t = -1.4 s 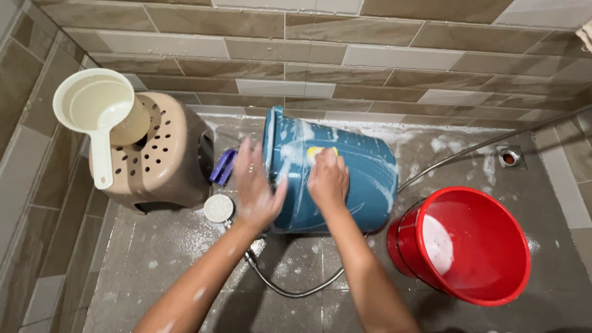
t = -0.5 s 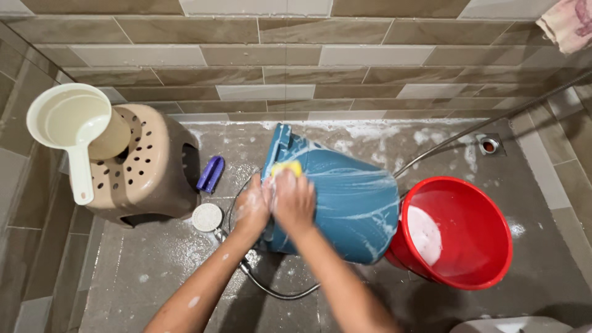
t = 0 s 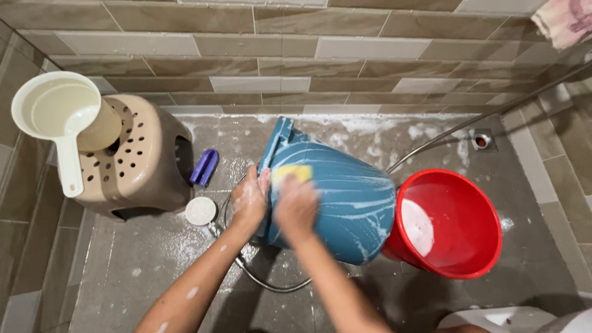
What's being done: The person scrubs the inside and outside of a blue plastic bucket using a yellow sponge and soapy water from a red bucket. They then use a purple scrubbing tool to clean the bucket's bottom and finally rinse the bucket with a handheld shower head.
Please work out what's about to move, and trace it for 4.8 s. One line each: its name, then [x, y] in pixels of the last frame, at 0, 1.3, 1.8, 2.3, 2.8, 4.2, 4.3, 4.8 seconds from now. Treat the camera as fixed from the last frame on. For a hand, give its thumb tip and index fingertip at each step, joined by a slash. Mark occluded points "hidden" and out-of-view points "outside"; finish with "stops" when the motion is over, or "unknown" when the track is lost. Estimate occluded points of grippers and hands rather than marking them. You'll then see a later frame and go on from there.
blue plastic bucket: [324, 196] [318, 190] [314, 192] [317, 187] [315, 179] [309, 195] [313, 194] [314, 180]
yellow sponge: [293, 175] [345, 157] [284, 184] [281, 203] [364, 141] hidden hidden [370, 150]
left hand: [267, 173]/[259, 171] [253, 232]/[243, 222] [264, 161]/[253, 156] [269, 154]/[258, 148] [271, 170]/[260, 158] [250, 200]/[241, 202] [248, 201]/[239, 200] [258, 175]/[248, 178]
right hand: [301, 191]/[299, 188] [334, 162]/[340, 153] [277, 191]/[278, 167] [273, 216]/[268, 207] [358, 146]/[361, 145] [343, 142]/[346, 140] [329, 137]/[332, 136] [365, 153]/[369, 149]

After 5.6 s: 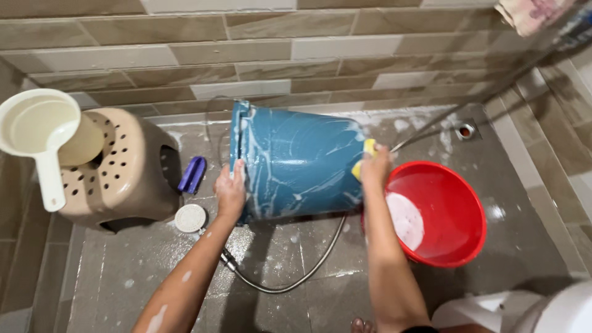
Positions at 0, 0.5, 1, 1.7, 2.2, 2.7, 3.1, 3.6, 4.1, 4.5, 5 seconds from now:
blue plastic bucket: [298, 164] [284, 158] [305, 167] [301, 171] [298, 164] [292, 170] [299, 161] [303, 169] stops
yellow sponge: [364, 158] [319, 106] [437, 198] [409, 203] [390, 138] [256, 107] [268, 108] [298, 117] [303, 112] [435, 202] [389, 221]
purple scrub brush: [192, 175] [192, 175] [192, 175] [192, 175] [192, 175] [192, 175] [192, 175] [201, 173] [235, 97] [299, 125] [329, 129]
left hand: [239, 163]/[241, 169] [204, 161]/[214, 164] [226, 192]/[233, 195] [248, 199]/[246, 194] [257, 149]/[238, 137] [256, 156]/[241, 142] [246, 151]/[243, 144] [197, 180]/[192, 172] [229, 108]/[219, 95] [288, 127]/[287, 112] [311, 152]/[300, 133]
right hand: [369, 153]/[378, 146] [323, 118]/[325, 100] [421, 193]/[427, 181] [383, 222]/[382, 208] [388, 146]/[380, 123] [261, 116]/[260, 107] [272, 120]/[273, 112] [307, 121]/[294, 117] [310, 105]/[308, 102] [424, 185]/[421, 172] [320, 115]/[328, 92]

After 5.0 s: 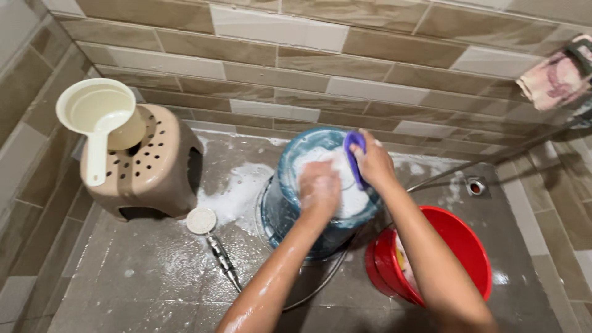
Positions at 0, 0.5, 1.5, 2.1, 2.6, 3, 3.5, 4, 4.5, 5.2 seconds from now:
blue plastic bucket: [321, 192] [328, 190] [328, 190] [327, 191] [328, 190] [334, 188] [337, 191] stops
purple scrub brush: [356, 159] [298, 142] [312, 157] [318, 149] [373, 175] [309, 167] [367, 153] [351, 169] [332, 174] [393, 179]
left hand: [339, 176]/[332, 158] [300, 176]/[284, 160] [303, 175]/[284, 160] [302, 175]/[284, 161] [301, 179]/[294, 158] [303, 180]/[293, 157] [306, 146]/[303, 135] [308, 150]/[310, 136] stops
right hand: [352, 146]/[361, 127] [303, 149]/[302, 131] [303, 155]/[296, 136] [308, 154]/[300, 134] [364, 170]/[365, 146] [306, 172]/[302, 152] [354, 154]/[359, 135] [342, 172]/[343, 155] [332, 186]/[325, 167] [373, 181]/[371, 161]

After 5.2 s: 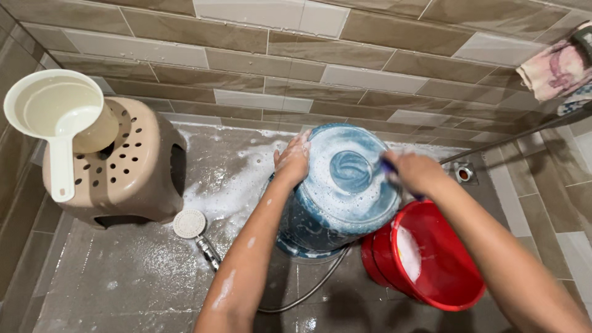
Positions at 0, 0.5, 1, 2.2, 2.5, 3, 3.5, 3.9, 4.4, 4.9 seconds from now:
purple scrub brush: [398, 176] [387, 195] [366, 206] [312, 146] [309, 178] [325, 137] [371, 130] [422, 209] [409, 232] [340, 227]
left hand: [308, 145]/[309, 130] [309, 145]/[310, 131] [311, 145]/[311, 130] [329, 193]/[285, 179] [327, 193]/[284, 177] [323, 189]/[285, 175] [311, 176]/[288, 161] [306, 173]/[291, 153] [306, 171]/[299, 151] [308, 174]/[298, 149]
right hand: [379, 179]/[375, 157] [381, 202]/[372, 183] [361, 221]/[346, 195] [308, 161]/[305, 141] [314, 179]/[301, 156] [308, 150]/[307, 127] [352, 134]/[360, 110] [407, 197]/[412, 179] [396, 224]/[405, 205] [340, 243]/[340, 216]

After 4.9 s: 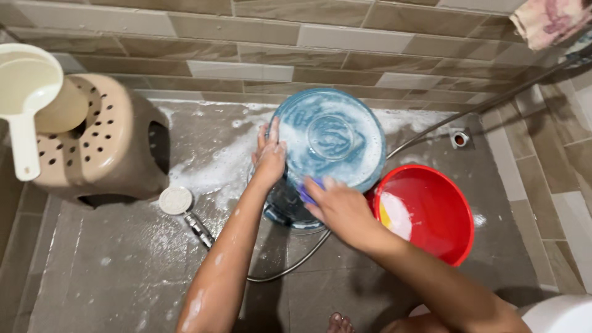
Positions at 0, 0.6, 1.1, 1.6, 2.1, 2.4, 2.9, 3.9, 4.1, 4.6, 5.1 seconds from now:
blue plastic bucket: [322, 155] [321, 151] [305, 150] [301, 157] [299, 152] [299, 154] [301, 157] [305, 155] [301, 157] [324, 154] [325, 152]
purple scrub brush: [312, 192] [285, 172] [377, 151] [283, 128] [288, 144] [283, 116] [290, 107] [300, 150] [354, 171] [295, 164] [275, 172]
left hand: [284, 143]/[272, 117] [291, 144]/[283, 113] [341, 186]/[346, 169] [347, 204]/[354, 184] [345, 201]/[352, 183] [345, 201]/[352, 181] [347, 201]/[355, 185] [347, 208]/[354, 193] [335, 215]/[343, 208] [294, 121]/[302, 107] [292, 122]/[300, 103]
right hand: [312, 207]/[311, 182] [290, 186]/[290, 163] [367, 176]/[371, 137] [286, 149]/[275, 124] [296, 156]/[277, 134] [291, 136]/[278, 113] [290, 133]/[284, 107] [301, 168]/[299, 140] [353, 194]/[338, 161] [300, 177]/[291, 148] [284, 191]/[280, 160]

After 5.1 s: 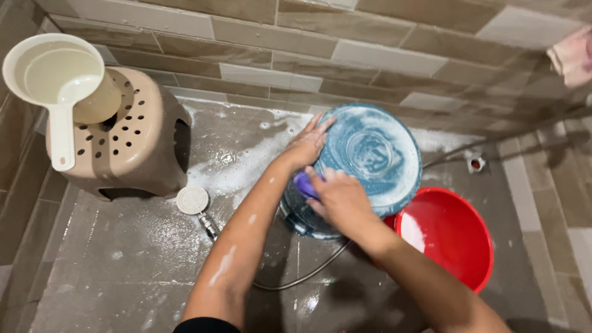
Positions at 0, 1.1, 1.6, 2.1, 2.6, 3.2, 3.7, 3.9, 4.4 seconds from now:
blue plastic bucket: [354, 168] [363, 169] [365, 166] [356, 173] [354, 170] [349, 174] [342, 175] [341, 171] [343, 169]
purple scrub brush: [308, 185] [428, 145] [408, 127] [352, 105] [404, 127] [325, 128] [352, 116] [347, 114] [334, 131]
left hand: [324, 135]/[334, 117] [359, 145]/[339, 116] [357, 145]/[343, 117] [324, 141]/[315, 119] [319, 140]/[308, 124] [321, 143]/[304, 134] [324, 147]/[306, 135] [332, 153]/[303, 134] [318, 153]/[305, 134]
right hand: [316, 206]/[315, 174] [416, 145]/[431, 136] [391, 142]/[409, 127] [346, 117]/[357, 105] [385, 118]/[406, 115] [325, 130]/[338, 111] [334, 129]/[347, 112] [333, 130]/[343, 110] [329, 144]/[336, 119]

